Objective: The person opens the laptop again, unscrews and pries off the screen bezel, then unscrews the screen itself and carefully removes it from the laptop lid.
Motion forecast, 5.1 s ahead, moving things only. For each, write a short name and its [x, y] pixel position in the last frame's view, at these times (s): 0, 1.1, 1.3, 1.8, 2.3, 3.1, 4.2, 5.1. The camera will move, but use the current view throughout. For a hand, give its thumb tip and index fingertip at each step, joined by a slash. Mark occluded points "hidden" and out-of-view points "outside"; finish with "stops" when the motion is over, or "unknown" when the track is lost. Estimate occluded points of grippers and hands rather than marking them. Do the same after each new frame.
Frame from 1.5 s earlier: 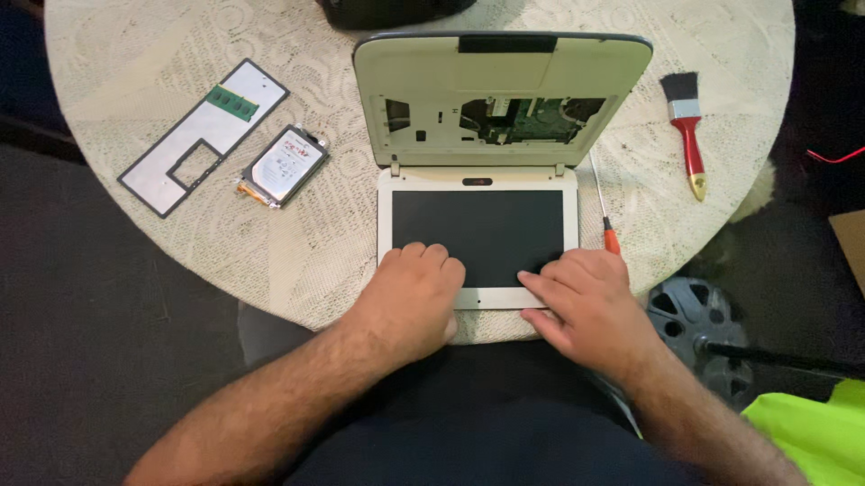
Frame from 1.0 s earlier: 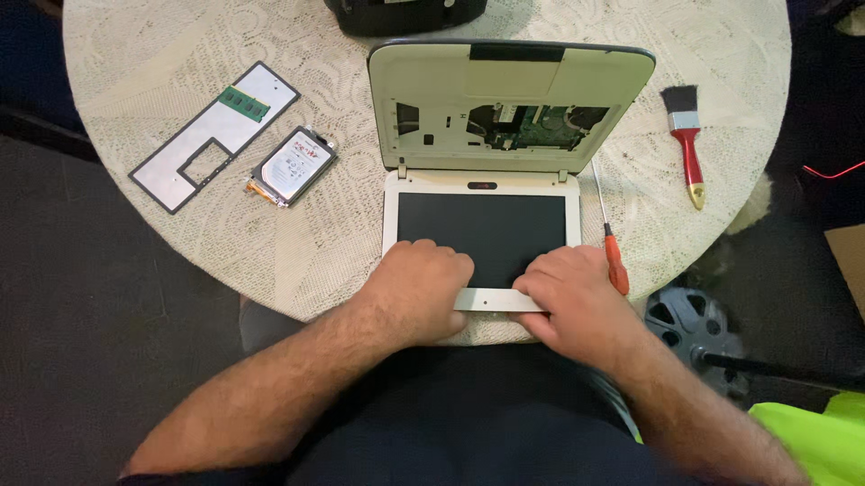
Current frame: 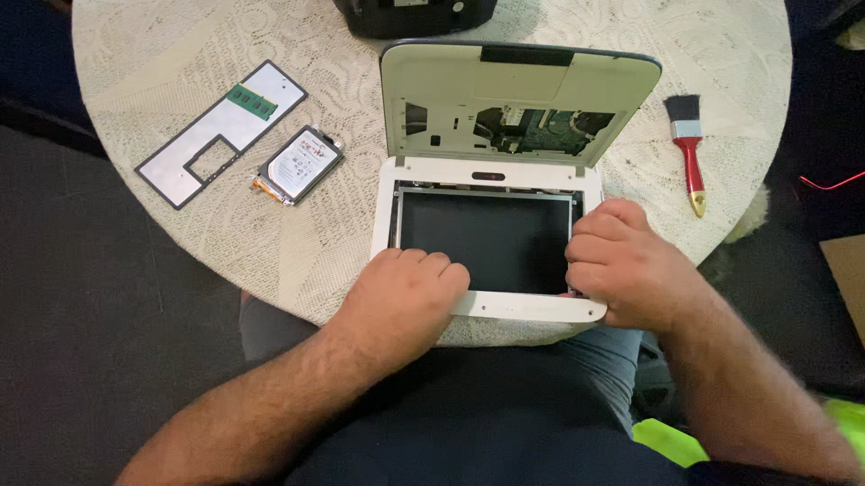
white plastic screen bezel: [487, 239] [541, 251] [461, 233] [819, 163] [728, 145] [710, 148] stops
red-handled paintbrush: [688, 151] [688, 151] [688, 151] [688, 151] [688, 151] [688, 151] [695, 139] [692, 130]
left hand: [438, 297]/[441, 297] [390, 314]/[396, 258] [417, 326]/[436, 317] [398, 309]/[406, 295] [380, 283]/[392, 280] [398, 291]/[404, 283] stops
right hand: [559, 284]/[590, 287] [679, 341]/[645, 323] [585, 342]/[562, 331] [808, 286]/[851, 259] [765, 219]/[765, 198] [753, 211]/[750, 200] [691, 217]/[689, 203] [685, 170]/[708, 150]

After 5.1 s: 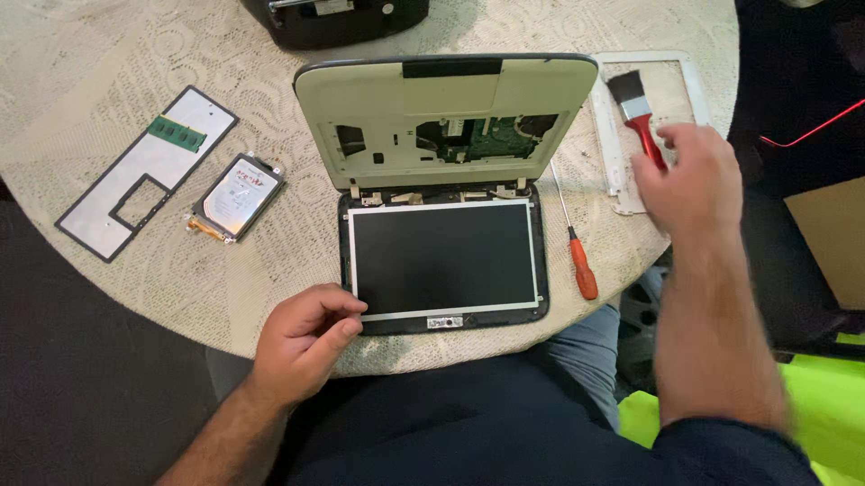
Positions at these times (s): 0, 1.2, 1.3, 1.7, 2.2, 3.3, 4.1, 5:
orange-handled screwdriver: [570, 229] [722, 258] [738, 256] [650, 201] [630, 192] [614, 170] [633, 162] [606, 173]
left hand: [355, 321]/[363, 310] [404, 313]/[399, 259] [418, 322]/[423, 245] [421, 324]/[416, 239] [421, 326]/[415, 241] [420, 326]/[415, 240] [569, 193]/[588, 187] [576, 192]/[563, 190]
right hand: [641, 156]/[661, 133] [746, 299]/[780, 271] [763, 285]/[781, 262] [675, 202]/[774, 178] [655, 188]/[739, 160] [696, 172]/[687, 140] [718, 144]/[672, 127] [564, 193]/[595, 167]

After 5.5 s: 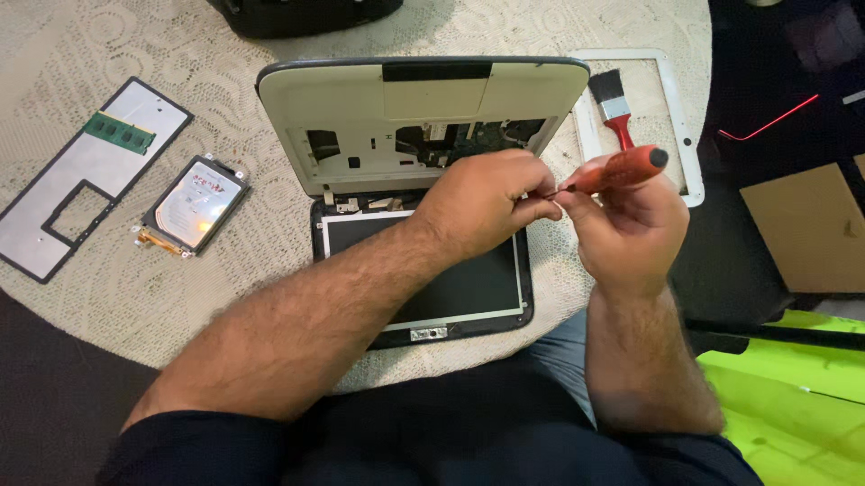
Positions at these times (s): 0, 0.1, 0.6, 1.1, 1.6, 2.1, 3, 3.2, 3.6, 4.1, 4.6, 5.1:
orange-handled screwdriver: [585, 182] [587, 188] [601, 182] [590, 188] [601, 192] [605, 194] [629, 218] [654, 237] [520, 292] [529, 285] [585, 161] [615, 175]
left hand: [560, 208]/[540, 198] [561, 207]/[535, 198] [553, 204]/[557, 206] [550, 206]/[540, 198] [550, 208]/[540, 201] [472, 243]/[455, 215] [471, 245]/[466, 235] [469, 241]/[465, 240] [485, 265]/[498, 264] [486, 255]/[508, 248] [471, 239]/[474, 225] [467, 248]/[470, 235]
right hand: [556, 188]/[583, 180] [547, 196]/[581, 182] [564, 188]/[586, 170] [551, 193]/[574, 175] [554, 189]/[569, 176] [571, 203]/[618, 149] [573, 221]/[643, 177] [590, 226]/[645, 212] [479, 270]/[479, 258] [504, 244]/[496, 237] [587, 155]/[585, 168] [601, 165]/[599, 171]

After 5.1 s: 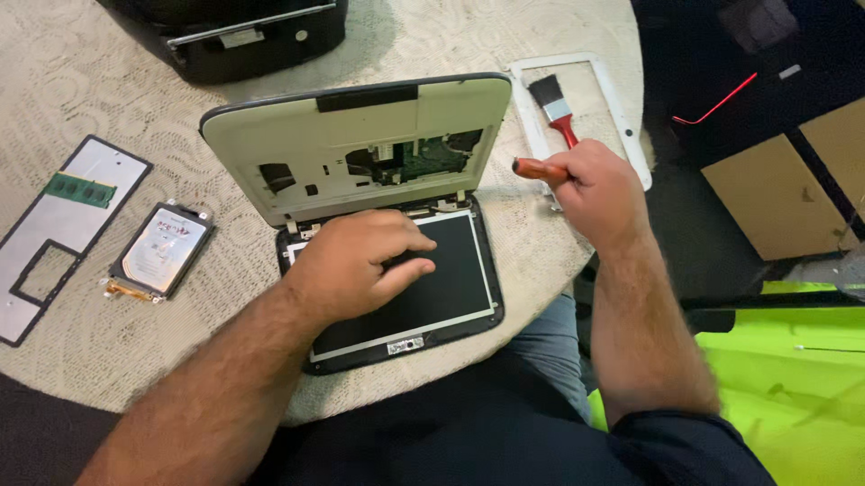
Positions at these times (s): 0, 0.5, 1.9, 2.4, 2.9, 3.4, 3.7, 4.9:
orange-handled screwdriver: [565, 174] [647, 298] [570, 303] [584, 301] [589, 305] [591, 308] [564, 311] [559, 293]
left hand: [430, 260]/[433, 248] [430, 330]/[425, 330] [506, 335]/[511, 316] [539, 309]/[535, 307] [538, 319]/[511, 310] [532, 314]/[536, 321] [542, 327]/[516, 315] [545, 317]/[529, 303]
right hand: [551, 166]/[550, 172] [632, 314]/[601, 296] [538, 322]/[531, 316] [635, 365]/[674, 275] [638, 355]/[638, 297] [656, 317]/[619, 315] [585, 356]/[609, 293] [532, 307]/[552, 270]

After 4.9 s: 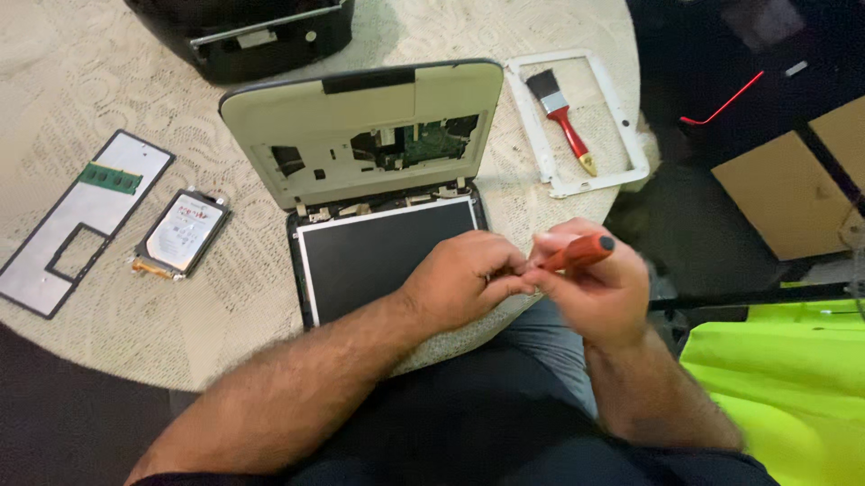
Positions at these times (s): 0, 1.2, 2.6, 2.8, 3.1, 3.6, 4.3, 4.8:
orange-handled screwdriver: [549, 263] [556, 269] [573, 316] [533, 309] [525, 293] [544, 163] [564, 143] [477, 225]
left hand: [537, 288]/[522, 276] [529, 290]/[516, 280] [510, 299]/[511, 295] [508, 298]/[507, 292] [504, 276]/[506, 271] [497, 275]/[496, 261] [488, 284]/[487, 269] [239, 263]/[243, 246]
right hand: [522, 276]/[541, 239] [523, 280]/[538, 253] [546, 343]/[529, 296] [497, 299]/[493, 288] [501, 281]/[504, 271] [528, 154]/[534, 163] [542, 138]/[546, 153] [450, 242]/[447, 250]

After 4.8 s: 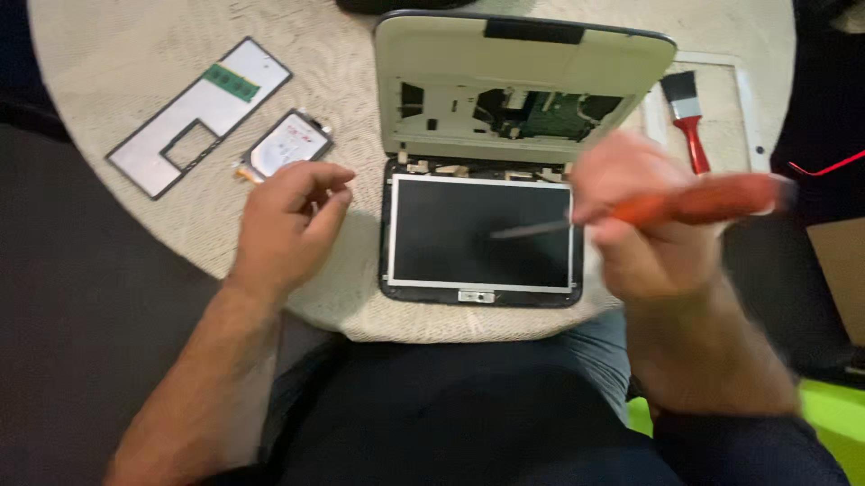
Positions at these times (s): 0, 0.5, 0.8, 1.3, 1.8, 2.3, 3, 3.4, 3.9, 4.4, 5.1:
orange-handled screwdriver: [630, 212] [412, 138] [413, 138] [409, 141] [406, 143] [405, 144] [394, 136] [393, 144] [397, 142] [384, 134] [381, 139]
left hand: [343, 193]/[350, 177] [370, 193]/[373, 173] [382, 201]/[382, 185] [383, 201]/[378, 187] [383, 201]/[381, 188] [391, 165]/[387, 175] [400, 170]/[388, 166] [406, 165]/[386, 164] [393, 161]/[387, 178] [397, 166]/[382, 163] [403, 164]/[380, 166]
right hand: [595, 222]/[581, 230] [383, 149]/[382, 114] [384, 146]/[385, 120] [378, 151]/[379, 123] [373, 156]/[368, 119] [375, 170]/[383, 140] [398, 128]/[372, 125] [365, 158]/[371, 122] [363, 162]/[361, 126] [367, 143]/[378, 150] [366, 156]/[370, 139]

